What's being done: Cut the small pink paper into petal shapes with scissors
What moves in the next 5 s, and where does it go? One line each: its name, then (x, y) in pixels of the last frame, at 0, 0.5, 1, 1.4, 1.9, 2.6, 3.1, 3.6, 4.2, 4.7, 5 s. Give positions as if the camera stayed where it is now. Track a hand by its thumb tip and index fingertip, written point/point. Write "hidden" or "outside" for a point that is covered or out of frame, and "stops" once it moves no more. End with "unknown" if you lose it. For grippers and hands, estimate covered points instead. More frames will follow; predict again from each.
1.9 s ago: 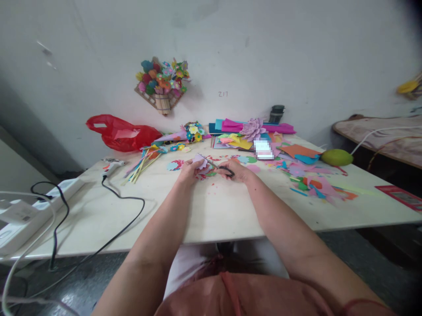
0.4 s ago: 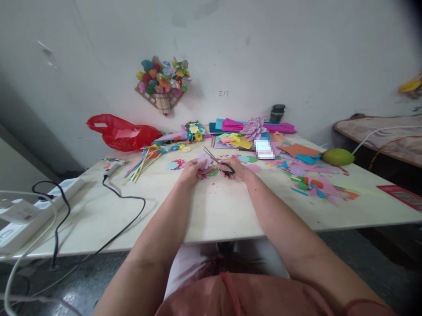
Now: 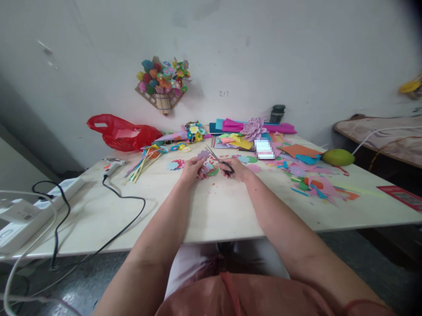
left hand: (207, 158)/(206, 163) (205, 164)/(206, 155) (205, 160)/(201, 151) (205, 159)/(200, 160) stops

